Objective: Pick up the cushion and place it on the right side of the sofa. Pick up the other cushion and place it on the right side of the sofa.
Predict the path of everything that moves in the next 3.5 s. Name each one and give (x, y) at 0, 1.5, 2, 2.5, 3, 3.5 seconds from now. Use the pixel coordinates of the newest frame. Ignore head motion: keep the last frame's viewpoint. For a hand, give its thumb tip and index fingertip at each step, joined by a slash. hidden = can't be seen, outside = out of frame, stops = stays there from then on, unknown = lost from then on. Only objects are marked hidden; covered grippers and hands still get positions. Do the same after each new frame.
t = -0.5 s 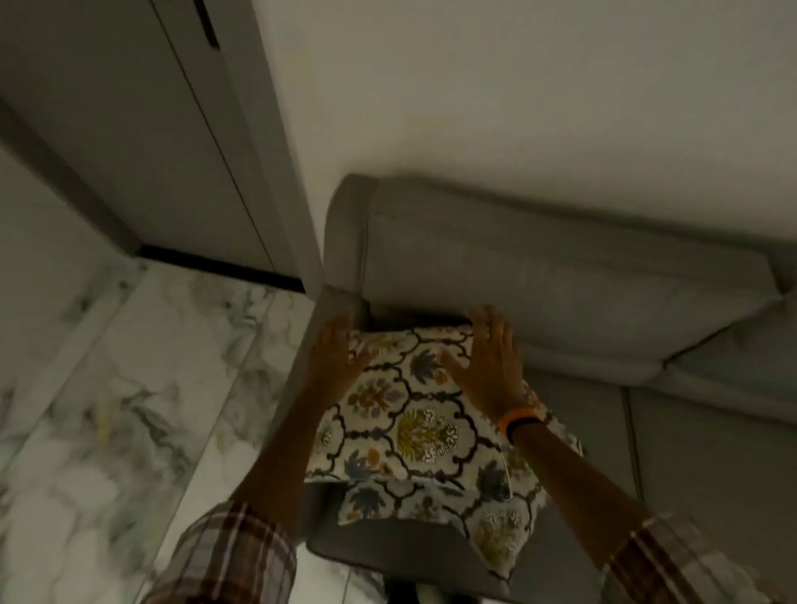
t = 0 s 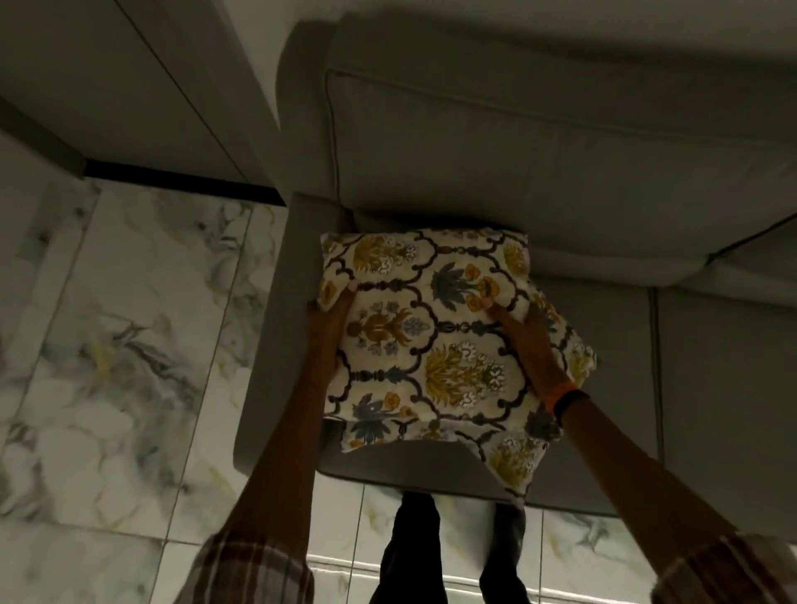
floral patterned cushion: (426, 326) (731, 300) stops
floral patterned cushion: (517, 442) (517, 442) (538, 363) (773, 391) outside outside
left hand: (355, 279)/(325, 287) (577, 303)/(541, 267) (498, 337)/(450, 304) (714, 447)/(710, 387) outside outside
right hand: (486, 303)/(502, 287) (635, 383)/(646, 373) (578, 388)/(581, 371) outside outside outside

